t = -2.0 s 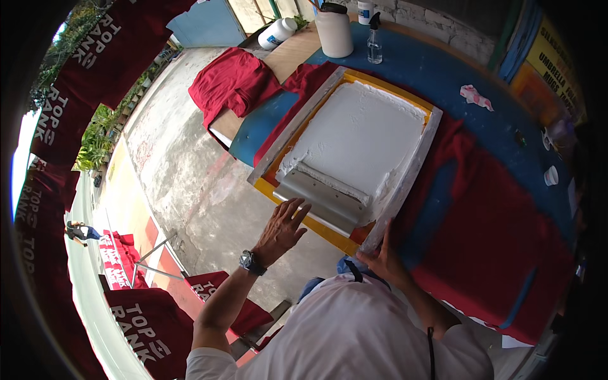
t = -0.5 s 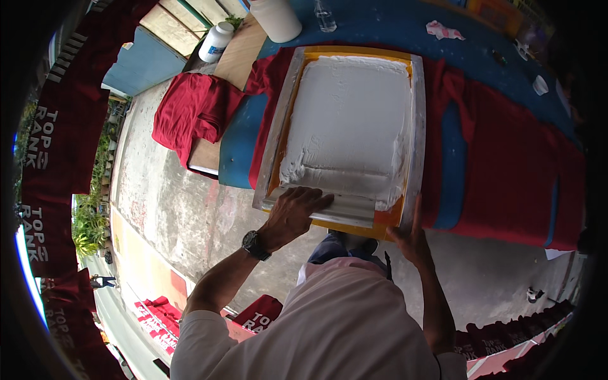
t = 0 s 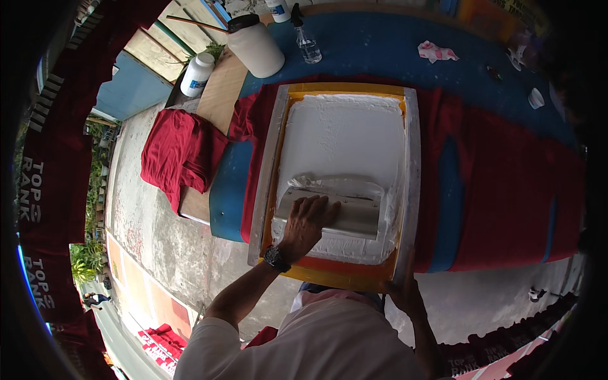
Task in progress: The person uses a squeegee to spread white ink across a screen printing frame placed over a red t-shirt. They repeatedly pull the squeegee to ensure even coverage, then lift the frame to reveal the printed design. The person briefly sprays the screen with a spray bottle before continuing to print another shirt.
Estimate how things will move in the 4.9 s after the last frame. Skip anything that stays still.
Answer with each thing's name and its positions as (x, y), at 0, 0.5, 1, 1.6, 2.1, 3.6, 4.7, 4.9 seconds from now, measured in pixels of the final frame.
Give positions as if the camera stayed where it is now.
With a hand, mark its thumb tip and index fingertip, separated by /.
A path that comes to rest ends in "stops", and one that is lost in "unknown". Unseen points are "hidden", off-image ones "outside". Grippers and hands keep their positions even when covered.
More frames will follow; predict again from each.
metal squeegee: (329, 211) (337, 120) (332, 113) (320, 235) (344, 112) (320, 241) (339, 126) (338, 109)
left hand: (315, 220)/(336, 202) (326, 123)/(347, 110) (320, 119)/(337, 106) (309, 245)/(327, 222) (336, 117)/(354, 106) (302, 240)/(333, 226) (329, 127)/(350, 116) (323, 114)/(344, 103)

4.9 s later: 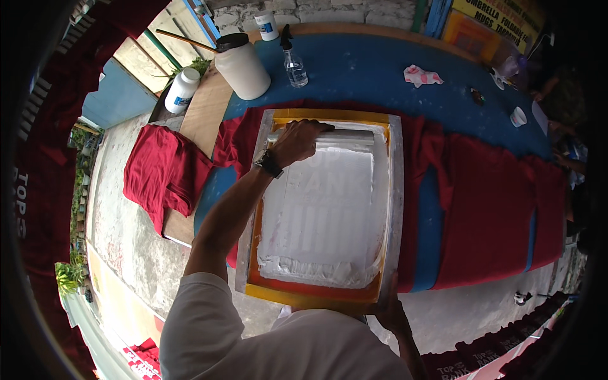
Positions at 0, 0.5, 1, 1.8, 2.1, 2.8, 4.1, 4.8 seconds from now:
metal squeegee: (323, 137) (315, 185) (310, 250) (323, 184) (313, 264) (316, 286) (325, 146) (318, 200)
left hand: (308, 142)/(329, 131) (304, 191)/(321, 178) (296, 255)/(322, 241) (311, 188)/(335, 177) (302, 268)/(324, 257) (300, 292)/(325, 276) (312, 148)/(335, 136) (307, 204)/(329, 193)

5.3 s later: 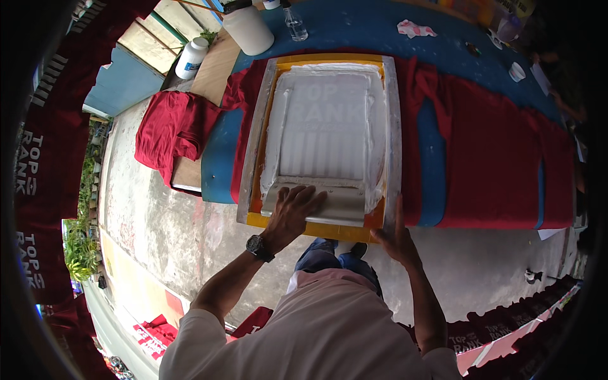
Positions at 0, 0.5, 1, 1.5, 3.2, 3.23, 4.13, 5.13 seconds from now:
metal squeegee: (313, 202) (312, 199) (319, 92) (323, 104) (309, 104) (309, 98) (311, 190) (322, 104)
left hand: (306, 210)/(323, 193) (309, 206)/(325, 190) (311, 101)/(330, 88) (317, 113)/(333, 102) (302, 113)/(323, 100) (303, 106)/(323, 94) (306, 197)/(326, 181) (314, 112)/(331, 101)

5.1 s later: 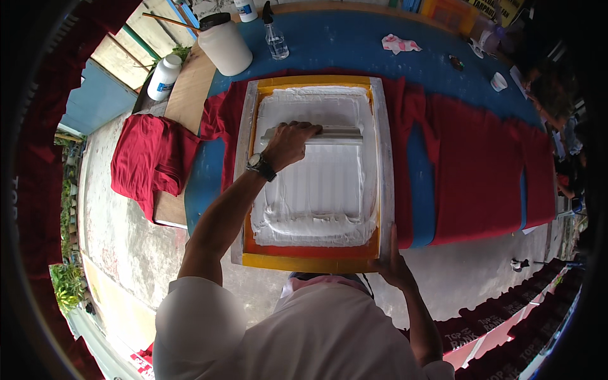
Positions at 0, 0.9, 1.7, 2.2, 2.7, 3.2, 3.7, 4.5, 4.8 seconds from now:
metal squeegee: (312, 136) (307, 229) (461, 239) stops
yellow and silver screen printing frame: (313, 167) (313, 175) (311, 172) (312, 165) (318, 157) (439, 181) (491, 198) (481, 185) (478, 184)
left hand: (300, 141)/(318, 129) (300, 253)/(319, 231) (245, 234)/(228, 218) (232, 220)/(235, 227) (208, 211)/(217, 224) (315, 236)/(308, 239) (430, 242)/(413, 236) (434, 228)/(413, 234) (434, 227)/(413, 236)
right hand: (368, 261)/(396, 226) (369, 257)/(395, 221) (372, 255)/(397, 221) (398, 232)/(397, 225) (405, 222)/(404, 210) (490, 247)/(484, 233) (518, 251)/(511, 243) (509, 229)/(504, 220) (505, 229)/(499, 222)

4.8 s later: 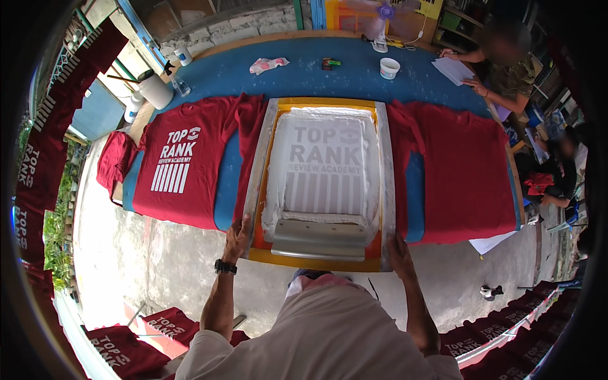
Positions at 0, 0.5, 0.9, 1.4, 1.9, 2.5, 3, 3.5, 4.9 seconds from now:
left hand: (246, 215)/(245, 226) (246, 217)/(243, 229) (248, 218)/(244, 217) (343, 202)/(344, 188) (338, 201)/(343, 189) (330, 194)/(338, 184) (297, 191)/(307, 178) (334, 203)/(345, 191) (327, 198)/(341, 190)

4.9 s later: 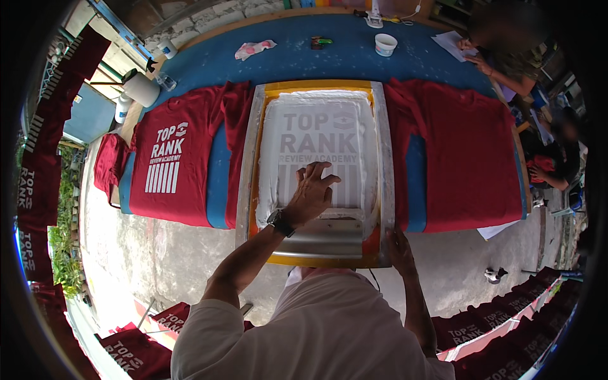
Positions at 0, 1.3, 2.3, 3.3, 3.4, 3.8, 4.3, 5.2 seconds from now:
metal squeegee: (318, 237) (318, 237) (319, 228) (306, 227) (309, 233) (310, 246) (314, 165) (303, 123)
left hand: (322, 190)/(336, 181) (218, 168)/(220, 157) (305, 252)/(323, 225) (301, 235)/(329, 213) (302, 247)/(329, 225) (312, 256)/(333, 237) (315, 174)/(332, 157) (298, 129)/(312, 112)
right hand: (388, 236)/(391, 221) (391, 232)/(391, 220) (366, 242)/(391, 214) (360, 258)/(394, 215) stops

